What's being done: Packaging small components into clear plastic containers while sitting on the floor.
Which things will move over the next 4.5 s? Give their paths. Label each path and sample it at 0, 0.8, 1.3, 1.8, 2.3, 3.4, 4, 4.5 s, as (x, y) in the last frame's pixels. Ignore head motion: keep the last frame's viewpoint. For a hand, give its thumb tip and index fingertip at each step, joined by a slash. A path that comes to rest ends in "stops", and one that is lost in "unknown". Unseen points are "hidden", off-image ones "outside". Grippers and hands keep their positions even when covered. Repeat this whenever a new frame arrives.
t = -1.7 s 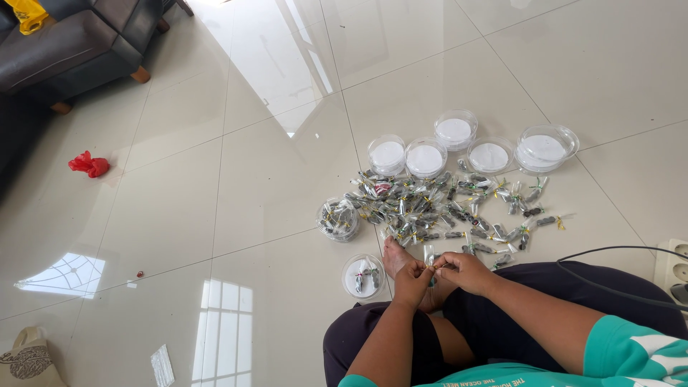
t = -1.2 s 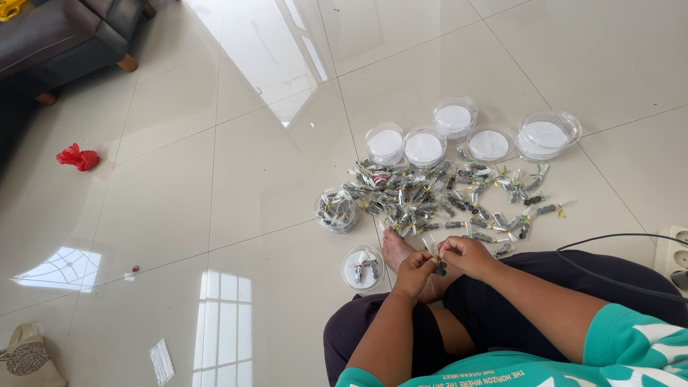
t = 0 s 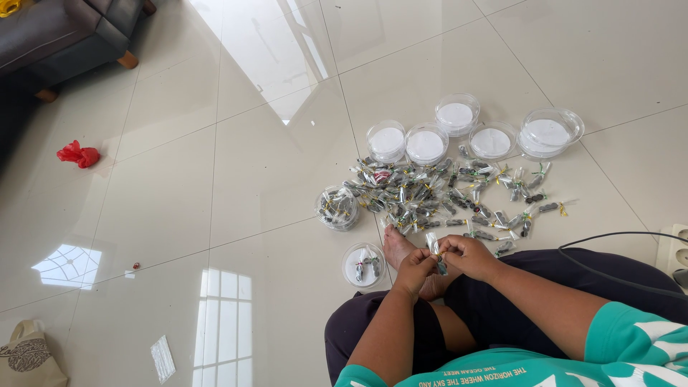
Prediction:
small clear packet with dark contents and gold twist tie: (436, 257) (438, 257) (438, 256) (435, 256) (436, 244) (493, 205) (507, 217) (502, 212)
left hand: (437, 256)/(436, 256) (440, 255)/(436, 251) (440, 257)/(438, 254) (435, 254)/(435, 254) (431, 240)/(433, 241) (494, 219)/(481, 205) (512, 224)/(505, 211) (503, 223)/(496, 209)
right hand: (446, 255)/(443, 256) (443, 253)/(440, 253) (444, 253)/(443, 255) (440, 253)/(438, 250) (439, 241)/(436, 240) (524, 202)/(503, 203) (514, 207)/(506, 215) (512, 210)/(506, 211)

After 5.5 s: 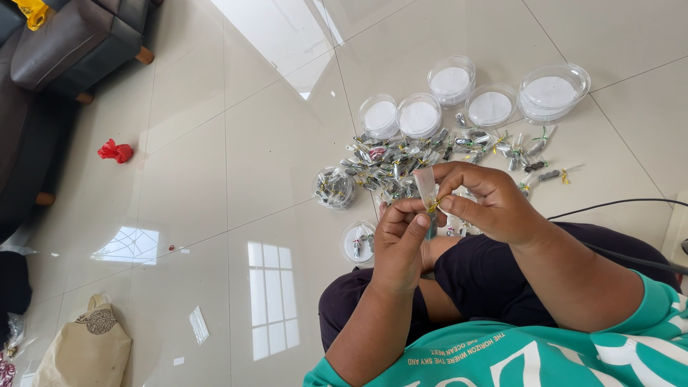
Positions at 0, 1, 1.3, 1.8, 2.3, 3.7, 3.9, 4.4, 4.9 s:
small clear packet with dark contents and gold twist tie: (431, 204) (429, 203) (431, 210) (431, 218) (430, 219) (419, 227) (422, 231) (428, 238) (427, 238)
left hand: (430, 215)/(428, 205) (424, 217)/(423, 208) (421, 213)/(423, 196) (417, 214)/(423, 178) (420, 215)/(425, 180) (422, 227)/(421, 226) (426, 232)/(422, 230) (431, 233)/(429, 231) (433, 233)/(430, 234)
right hand: (443, 202)/(442, 205) (437, 202)/(439, 204) (441, 201)/(448, 203) (433, 207)/(429, 205) (438, 216)/(432, 211) (421, 221)/(425, 224) (427, 230)/(431, 229) (430, 234)/(430, 231) (426, 233)/(415, 220)

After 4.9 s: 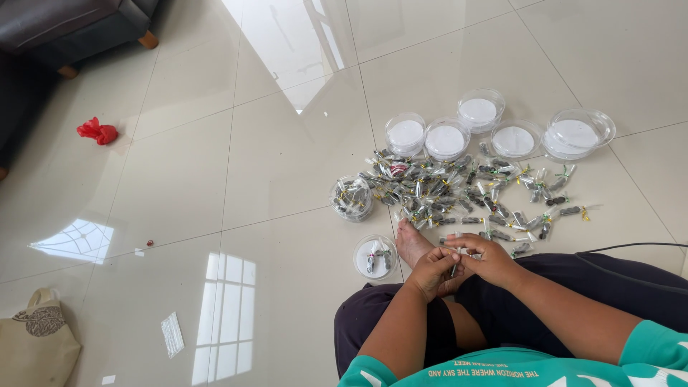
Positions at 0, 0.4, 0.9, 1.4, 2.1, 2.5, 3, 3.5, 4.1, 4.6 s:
right hand: (456, 255)/(446, 241) (454, 256)/(459, 222) (455, 258)/(457, 248) (452, 260)/(451, 249) (455, 264)/(446, 250) (454, 258)/(457, 255) stops

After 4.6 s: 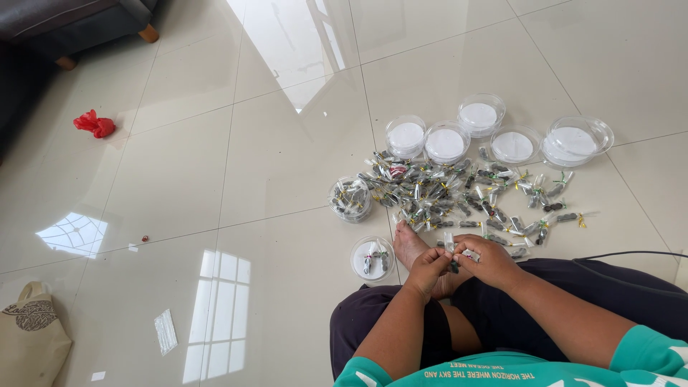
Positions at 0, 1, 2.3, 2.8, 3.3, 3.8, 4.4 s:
left hand: (451, 254)/(450, 256) (449, 258)/(445, 258) (436, 244)/(450, 244) (451, 261)/(446, 240) (459, 266)/(447, 250) (453, 253)/(454, 255) (454, 262)/(456, 255)

